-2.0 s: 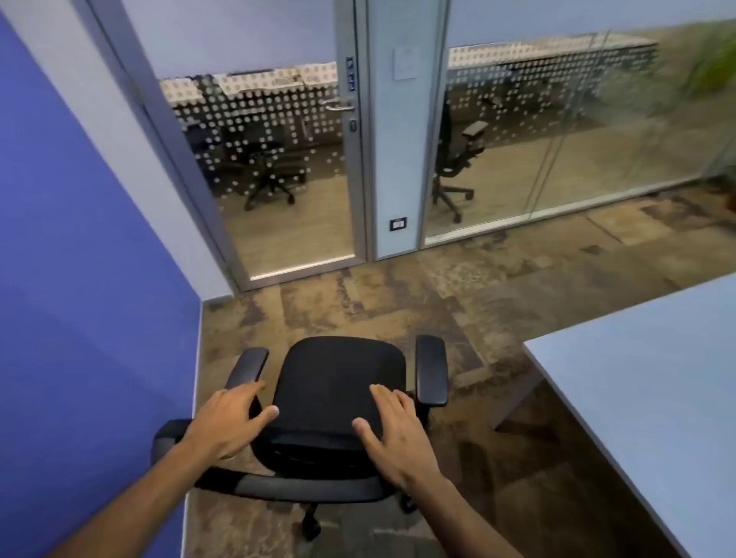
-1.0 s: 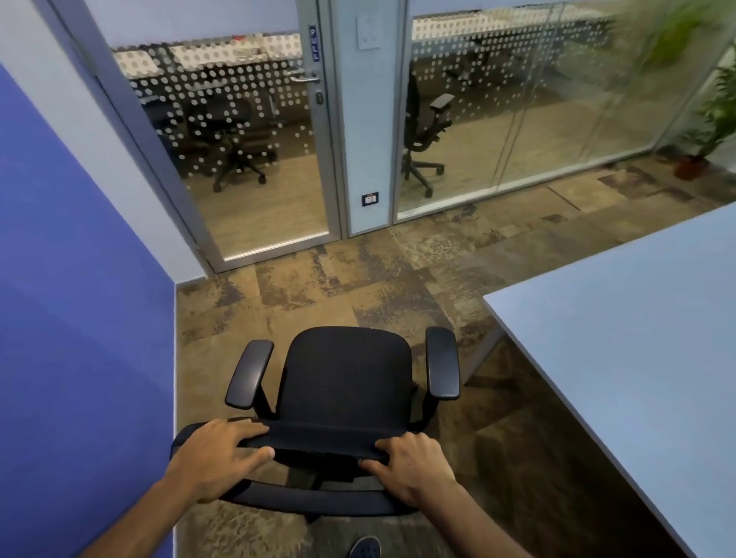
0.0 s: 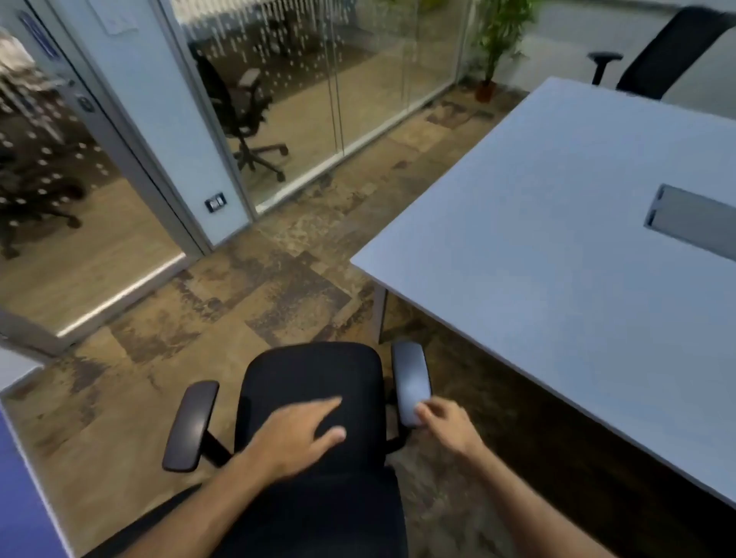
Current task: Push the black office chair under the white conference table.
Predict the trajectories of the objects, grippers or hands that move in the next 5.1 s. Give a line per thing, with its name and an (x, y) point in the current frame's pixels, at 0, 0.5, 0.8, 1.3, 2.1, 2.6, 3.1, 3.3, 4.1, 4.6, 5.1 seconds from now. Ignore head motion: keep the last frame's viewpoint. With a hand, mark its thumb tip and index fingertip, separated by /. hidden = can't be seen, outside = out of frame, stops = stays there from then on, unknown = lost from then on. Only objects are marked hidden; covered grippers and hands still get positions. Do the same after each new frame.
black office chair: (308, 454) (317, 416) (317, 416) (311, 422) (297, 481) (285, 509) (317, 524) (342, 517) (443, 427) (463, 402) (470, 384)
left hand: (345, 430)/(339, 396) (424, 373)/(421, 349) (421, 377)/(421, 354) (413, 395)/(412, 372) (247, 523)/(251, 507) outside/(188, 549) outside outside/(251, 557) (395, 399)/(408, 396) (442, 339)/(455, 338) (463, 308)/(472, 313)
right hand: (414, 412)/(413, 416) (419, 371)/(414, 373) (417, 371)/(405, 379) (412, 389)/(415, 395) (304, 513)/(333, 499) outside outside outside (510, 495)/(526, 508) (550, 412)/(559, 415) (564, 375)/(573, 382)

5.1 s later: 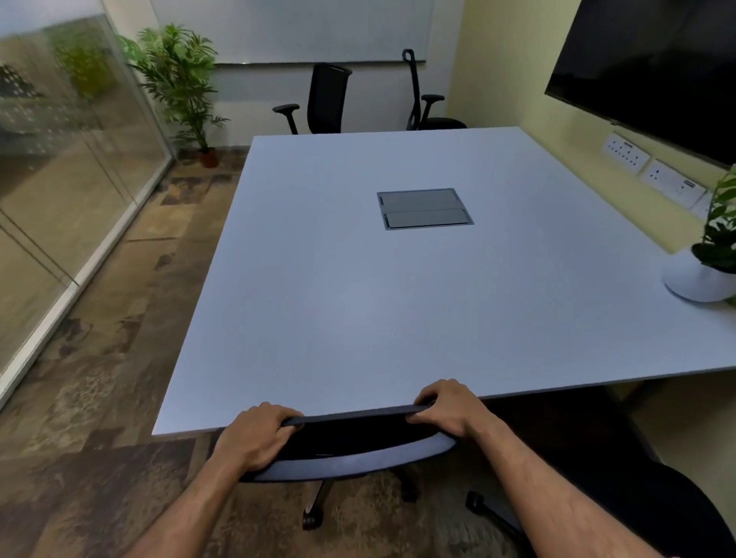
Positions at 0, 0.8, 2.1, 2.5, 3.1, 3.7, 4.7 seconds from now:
black office chair: (351, 446) (354, 430) stops
black office chair: (650, 506) (650, 506) outside outside outside outside outside
left hand: (293, 420)/(305, 414) (561, 500)/(558, 464) outside outside outside outside outside/(675, 395)
right hand: (407, 419)/(416, 410) (681, 511)/(665, 507) outside outside outside outside outside/(721, 361)

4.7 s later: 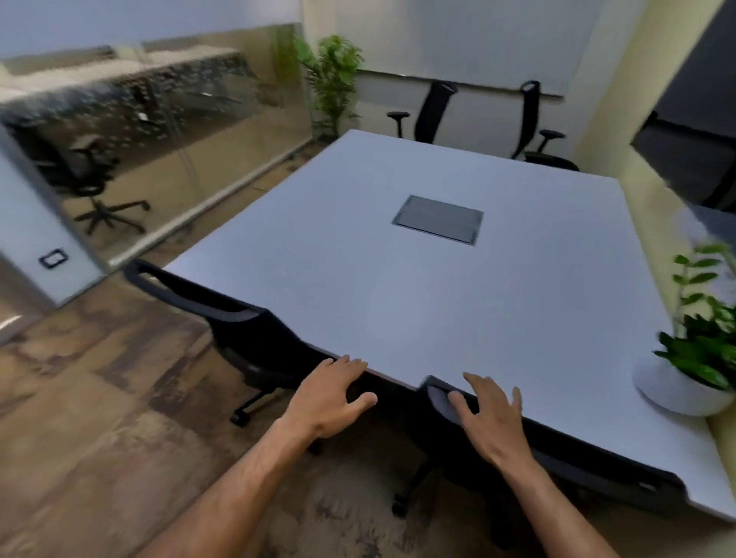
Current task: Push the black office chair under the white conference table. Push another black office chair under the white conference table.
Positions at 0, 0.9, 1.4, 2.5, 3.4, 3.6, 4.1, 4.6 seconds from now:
left hand: (375, 392)/(367, 357) outside outside (117, 114)/(118, 107) (228, 81)/(233, 79) (252, 78)/(256, 76) (296, 64)/(298, 62) (324, 63)/(329, 64)
right hand: (455, 390)/(464, 373) outside/(5, 282) outside/(20, 201) (135, 112)/(153, 110) (241, 81)/(255, 81) (265, 79)/(276, 79) (307, 67)/(317, 71) (333, 65)/(343, 69)

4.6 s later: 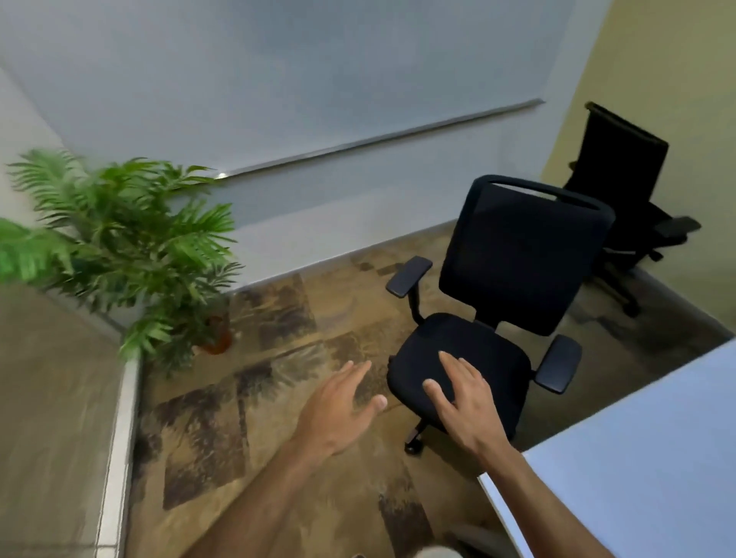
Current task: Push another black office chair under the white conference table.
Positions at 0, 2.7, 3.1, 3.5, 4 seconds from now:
black office chair: (500, 305) (479, 285) (477, 290) (463, 234) (445, 211)
left hand: (383, 392)/(368, 357) (422, 293)/(424, 300) (419, 301)/(424, 306) (447, 232)/(459, 236) (467, 171)/(483, 170)

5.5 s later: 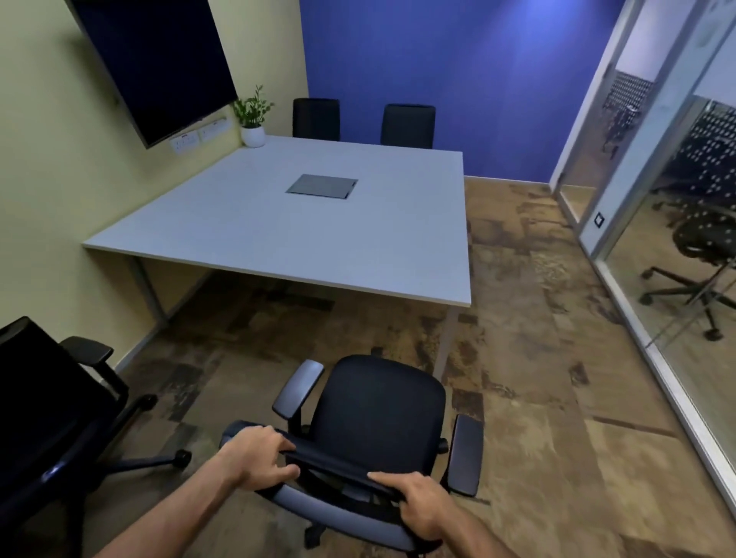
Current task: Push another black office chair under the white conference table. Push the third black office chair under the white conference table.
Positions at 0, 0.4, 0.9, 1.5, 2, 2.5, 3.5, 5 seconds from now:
black office chair: (362, 449) (366, 467) (366, 437) (336, 359) (326, 317) (342, 294) (347, 285) (345, 294)
left hand: (296, 465)/(292, 448) (281, 485)/(287, 465) (287, 440)/(291, 429) (278, 351)/(285, 347) (282, 293)/(289, 291) (306, 256)/(312, 262) (315, 246)/(319, 247) outside
right hand: (411, 497)/(370, 471) (419, 520)/(403, 479) (412, 472)/(398, 442) (372, 372)/(368, 364) (358, 314)/(359, 313) (369, 271)/(372, 273) (370, 256)/(375, 258) (5, 325)/(17, 322)

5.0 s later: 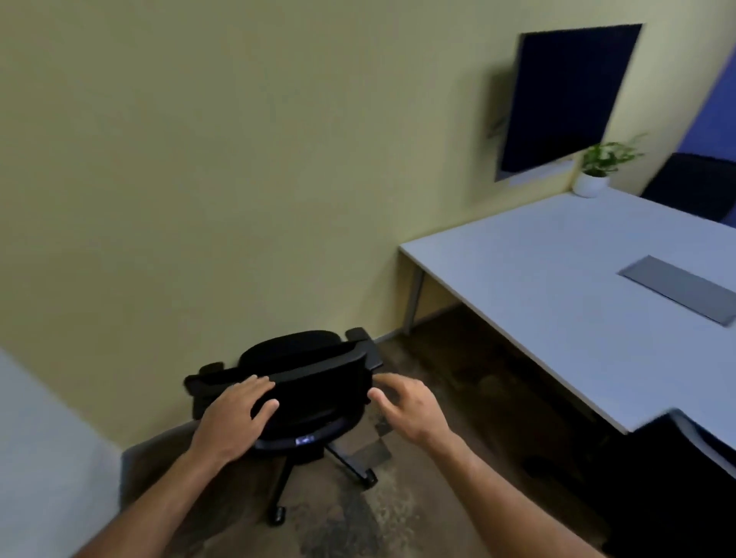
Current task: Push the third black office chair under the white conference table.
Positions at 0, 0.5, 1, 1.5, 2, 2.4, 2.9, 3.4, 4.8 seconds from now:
black office chair: (297, 391) (274, 384) (287, 383) (299, 420) (361, 476) (407, 488) (406, 414) (418, 355) (436, 259)
left hand: (274, 401)/(272, 383) (230, 378)/(225, 373) (253, 386)/(248, 379) (278, 428)/(273, 415) (323, 487)/(320, 461) (359, 456)/(347, 453) (370, 390)/(361, 388) (386, 322)/(376, 330) (430, 234)/(420, 241)
right hand: (370, 388)/(373, 378) (307, 358)/(315, 351) (322, 365)/(330, 363) (356, 404)/(361, 404) (414, 484)/(427, 486) (444, 509)/(457, 484) (463, 429)/(481, 450) (449, 358)/(464, 383) (467, 257)/(472, 278)

